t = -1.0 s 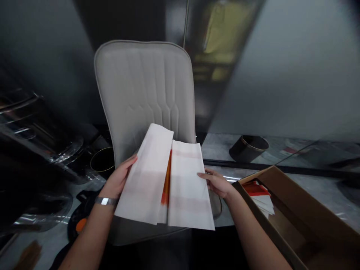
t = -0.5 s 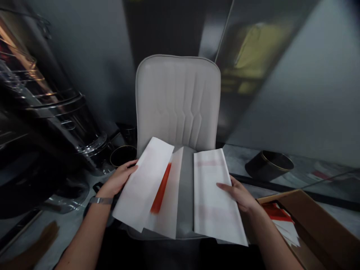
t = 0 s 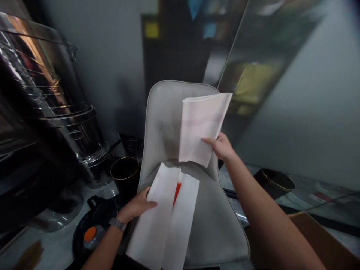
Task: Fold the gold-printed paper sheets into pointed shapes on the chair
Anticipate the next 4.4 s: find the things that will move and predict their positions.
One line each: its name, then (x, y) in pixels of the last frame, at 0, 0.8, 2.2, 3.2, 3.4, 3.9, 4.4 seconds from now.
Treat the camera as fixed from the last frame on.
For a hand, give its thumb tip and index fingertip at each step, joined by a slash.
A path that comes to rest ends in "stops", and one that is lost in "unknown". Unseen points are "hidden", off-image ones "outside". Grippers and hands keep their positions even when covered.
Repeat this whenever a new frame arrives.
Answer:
folded white paper stack with pink stripes: (200, 127) (190, 137) stops
white paper sheets with gold and orange print: (168, 216) (165, 219) (185, 207) (194, 203) stops
left hand: (159, 205)/(158, 192) (150, 197)/(147, 183) (192, 236)/(189, 210) unknown
right hand: (202, 139)/(204, 135) (200, 182)/(203, 178) outside unknown

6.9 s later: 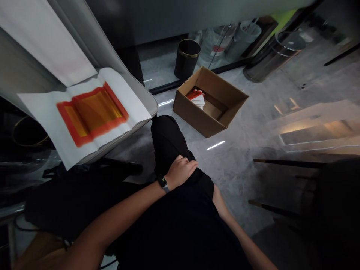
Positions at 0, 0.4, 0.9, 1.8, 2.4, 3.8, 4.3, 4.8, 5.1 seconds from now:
small black earbud case: hidden hidden hidden hidden hidden (120, 166) (72, 121) (89, 121) (86, 124)
left hand: (197, 165)/(197, 165) (197, 162)/(196, 163) (193, 172)/(192, 173) (182, 171)/(187, 172) (186, 172)/(188, 172) (133, 172)/(116, 154) (85, 129)/(69, 114) (93, 126)/(84, 116) (92, 129)/(84, 119)

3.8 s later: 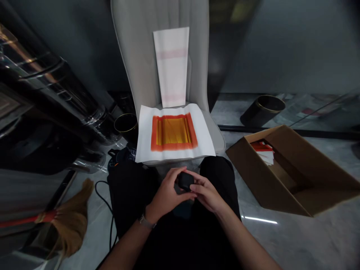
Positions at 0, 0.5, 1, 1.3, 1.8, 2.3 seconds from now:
small black earbud case: (186, 181) (174, 129) (175, 131) (173, 133) (173, 128) (178, 128)
left hand: (193, 193)/(187, 169) (178, 138)/(173, 124) (177, 136)/(172, 126) (176, 138)/(171, 128) (173, 132)/(170, 124) (173, 127)/(178, 126)
right hand: (188, 187)/(182, 171) (176, 134)/(174, 124) (179, 134)/(177, 128) (180, 135)/(175, 131) (175, 135)/(176, 124) (179, 131)/(178, 124)

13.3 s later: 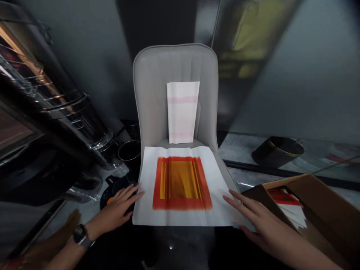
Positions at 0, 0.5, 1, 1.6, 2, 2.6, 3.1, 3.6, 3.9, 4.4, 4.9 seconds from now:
white paper sheets with gold and orange print: (181, 181) (182, 180) (181, 179) (176, 181) (176, 180) (182, 187) (181, 187) (180, 188) (179, 188) (180, 187) (183, 188)
left hand: (129, 208)/(145, 192) (125, 225)/(139, 192) (132, 213)/(143, 205) (127, 198)/(128, 198) (129, 192)/(129, 192) (137, 237)/(147, 202) (169, 257)/(166, 203) (188, 186)/(182, 169) (181, 186)/(181, 171) (182, 185)/(182, 170) (166, 179)/(175, 173)

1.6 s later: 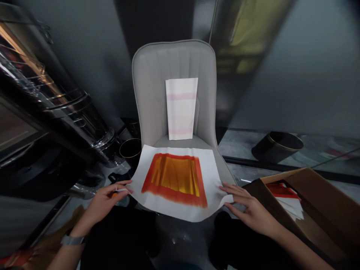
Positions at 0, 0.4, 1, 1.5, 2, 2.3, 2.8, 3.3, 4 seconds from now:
white paper sheets with gold and orange print: (176, 176) (176, 175) (182, 182) (182, 182) (180, 183) (179, 182) (180, 182) (183, 183) (188, 181)
left hand: (129, 191)/(130, 191) (131, 186)/(131, 186) (140, 228)/(149, 196) (170, 245)/(166, 196) (187, 180)/(182, 164) (181, 180)/(181, 166) (182, 179)/(181, 165) (166, 174)/(175, 168) (139, 204)/(151, 191)
right hand: (227, 204)/(219, 202) (229, 198)/(225, 194) (237, 212)/(223, 204) (236, 206)/(224, 202) (225, 202)/(226, 200) (225, 199)/(225, 199) (231, 201)/(230, 201) (232, 187)/(230, 189) (235, 186)/(236, 187)

